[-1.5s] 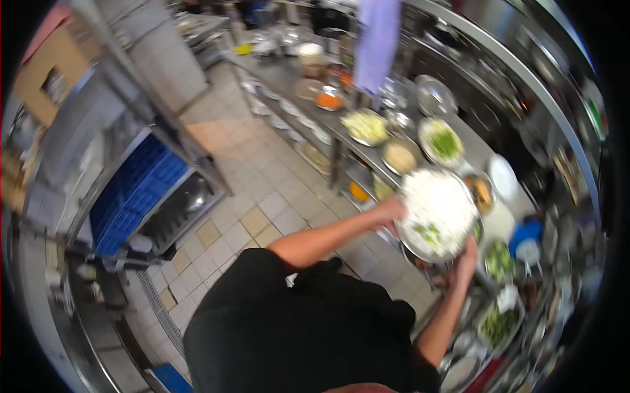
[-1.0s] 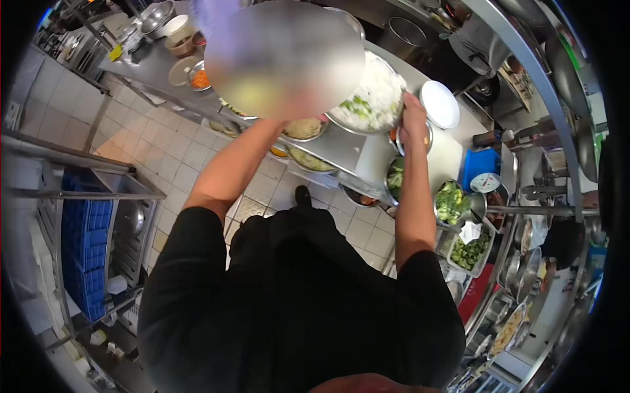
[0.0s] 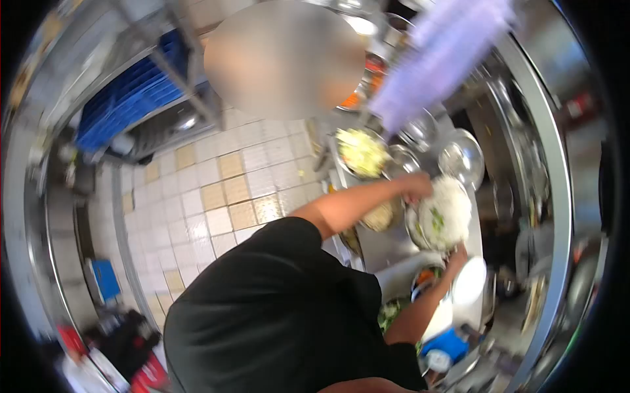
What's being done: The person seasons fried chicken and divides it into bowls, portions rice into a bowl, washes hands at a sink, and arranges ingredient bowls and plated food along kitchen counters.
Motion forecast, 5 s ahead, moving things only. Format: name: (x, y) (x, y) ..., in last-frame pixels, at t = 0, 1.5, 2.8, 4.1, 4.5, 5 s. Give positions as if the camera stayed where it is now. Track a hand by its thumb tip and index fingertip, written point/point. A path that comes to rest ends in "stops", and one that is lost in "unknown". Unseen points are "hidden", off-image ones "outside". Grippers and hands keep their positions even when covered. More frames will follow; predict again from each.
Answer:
left hand: (429, 197)/(426, 200) (147, 299)/(150, 299) (33, 244)/(35, 244) (28, 216)/(28, 215) (34, 217)/(34, 215) (24, 230)/(22, 231)
right hand: (460, 241)/(456, 240) (144, 176)/(146, 176) (54, 188)/(55, 187) (32, 210)/(32, 212) (34, 210)/(34, 212) (40, 199)/(41, 199)

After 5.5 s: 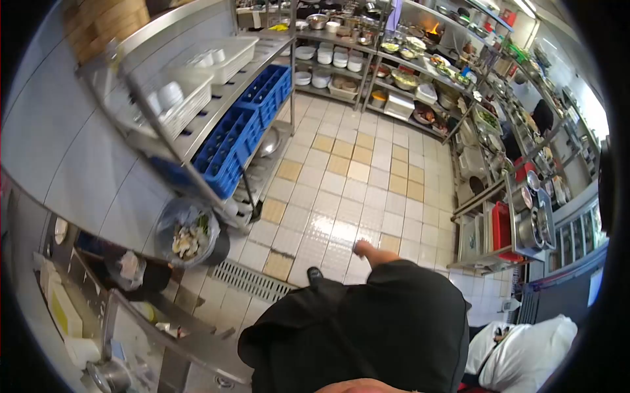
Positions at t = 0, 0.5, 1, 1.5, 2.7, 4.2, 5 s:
perforated steel colander: hidden (317, 20) (317, 20) (317, 20) (317, 20) (324, 22) (330, 25)
browned meat pieces: hidden hidden hidden (317, 20) (317, 20) (325, 24) (326, 34)

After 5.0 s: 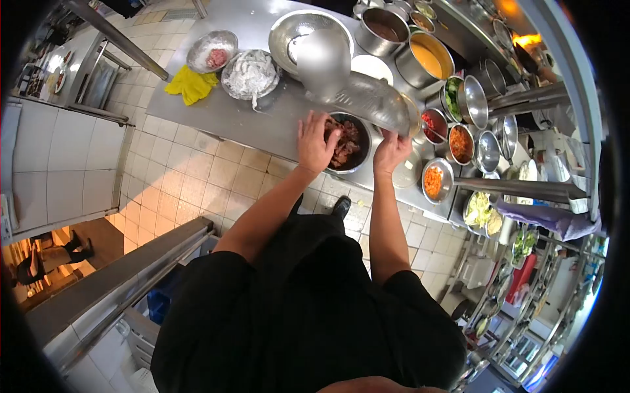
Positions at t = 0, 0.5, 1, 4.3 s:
perforated steel colander: (364, 101) (319, 38) stops
small steel mixing bowl: (344, 142) (343, 143) (395, 203) (475, 243)
browned meat pieces: (344, 141) (340, 142) (371, 184) (469, 238)
left hand: (337, 132)/(325, 115) (318, 138)/(312, 129) (357, 193)/(362, 187) (459, 243)/(457, 243)
right hand: (392, 124)/(398, 113) (359, 90)/(357, 92) (383, 201)/(393, 184) unknown

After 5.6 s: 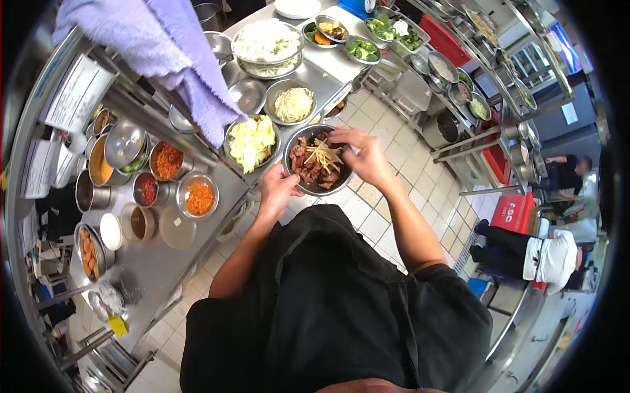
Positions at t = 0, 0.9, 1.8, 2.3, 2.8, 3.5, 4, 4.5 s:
small steel mixing bowl: (319, 159) (342, 63) (330, 57) (330, 57) (330, 57) hidden hidden hidden
small steel mixing bowl: (246, 96) (246, 96) (246, 96) hidden hidden (251, 104) (235, 213) (174, 264)
browned meat pieces: (316, 163) (340, 67) (331, 57) (331, 57) (331, 57) hidden hidden hidden
steel bowl of white flour: (110, 295) (110, 295) (110, 295) (110, 295) (110, 295) (110, 295) (105, 299) (92, 300)
steel bowl of broccoli: (381, 28) (381, 22) (366, 20) (366, 20) (366, 20) hidden hidden hidden
bunch of ginger strips: (322, 154) (342, 60) (331, 53) (331, 53) (331, 53) hidden hidden hidden
left hand: (298, 176)/(299, 173) (340, 77)/(338, 77) (356, 87)/(350, 89) (273, 279)/(266, 278) (205, 292)/(201, 289) (138, 294)/(141, 291) (111, 305)/(111, 302) (114, 318)/(107, 322)
right hand: (346, 145)/(337, 142) (388, 36)/(387, 32) (398, 49)/(397, 46) (270, 186)/(260, 186) (203, 87)/(207, 78) (253, 76)/(255, 79) (239, 227)/(240, 226) (170, 271)/(170, 265)

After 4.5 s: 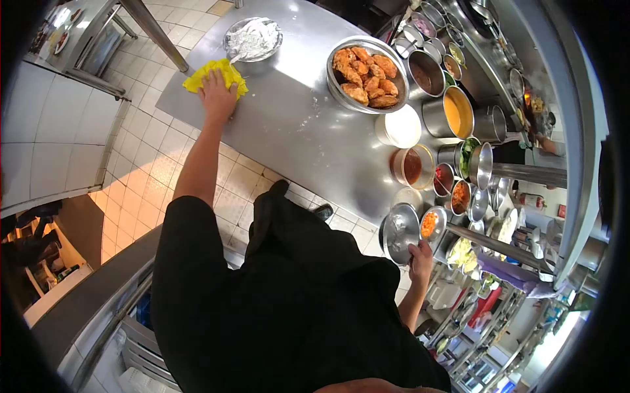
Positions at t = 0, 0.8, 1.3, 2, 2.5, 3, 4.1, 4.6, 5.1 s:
perforated steel colander: (367, 75) (367, 75) (369, 75) (371, 75) (328, 108) (343, 90) (373, 71) (366, 75) (366, 75)
small steel mixing bowl: (401, 234) (350, 169) (340, 165) (299, 142) (315, 156) (315, 156) (312, 148) stops
fried chicken pieces: (366, 76) (366, 76) (367, 76) (371, 73) (323, 118) (320, 139) (314, 146) stops
yellow cleaning cloth: (216, 79) (246, 103) (226, 100) stops
left hand: (231, 85)/(217, 70) (259, 121)/(253, 104) (319, 162)/(312, 152) (274, 141)/(267, 135) (274, 119)/(273, 108) (309, 141)/(298, 121) (296, 143)/(284, 121) (298, 140)/(293, 123) (337, 80)/(323, 69)
right hand: (411, 246)/(412, 242) (370, 182)/(375, 181) (408, 97)/(415, 102) (396, 105)/(399, 98) (363, 131)/(365, 118) (366, 124)/(373, 119) (388, 106)/(383, 109) (379, 245)/(381, 240) (372, 224)/(373, 219)

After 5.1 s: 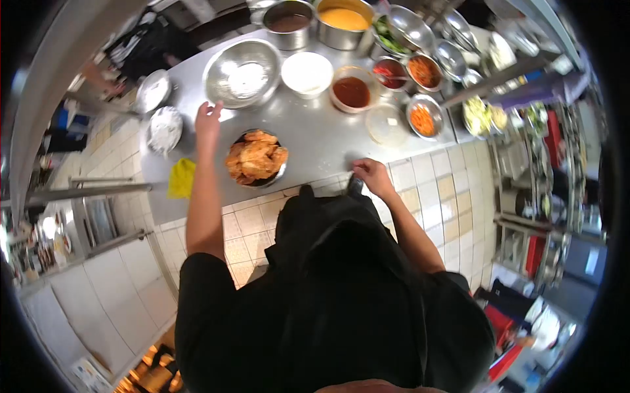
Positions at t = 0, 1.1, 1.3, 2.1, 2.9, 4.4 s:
small steel mixing bowl: (257, 160) (282, 148) (284, 148) (320, 139) (328, 135) (328, 135)
fried chicken pieces: (256, 157) (280, 145) (283, 144) (319, 136) (328, 132) (328, 132)
yellow cleaning cloth: (181, 178) (181, 178) (181, 178) (181, 178) (181, 178) (432, 143)
steel bowl of diced carrots: (423, 117) (432, 124) (420, 141) (398, 151) (273, 175) (347, 174)
left hand: (220, 104)/(211, 105) (258, 172)/(253, 168) (258, 171)/(256, 166) (292, 148)/(289, 144) (253, 193)/(252, 179) (437, 156)/(438, 144)
right hand: (357, 169)/(356, 165) (438, 137)/(437, 138) (430, 150)/(429, 150) (412, 162)/(410, 160) (306, 188)/(310, 187) (452, 236)/(450, 234)

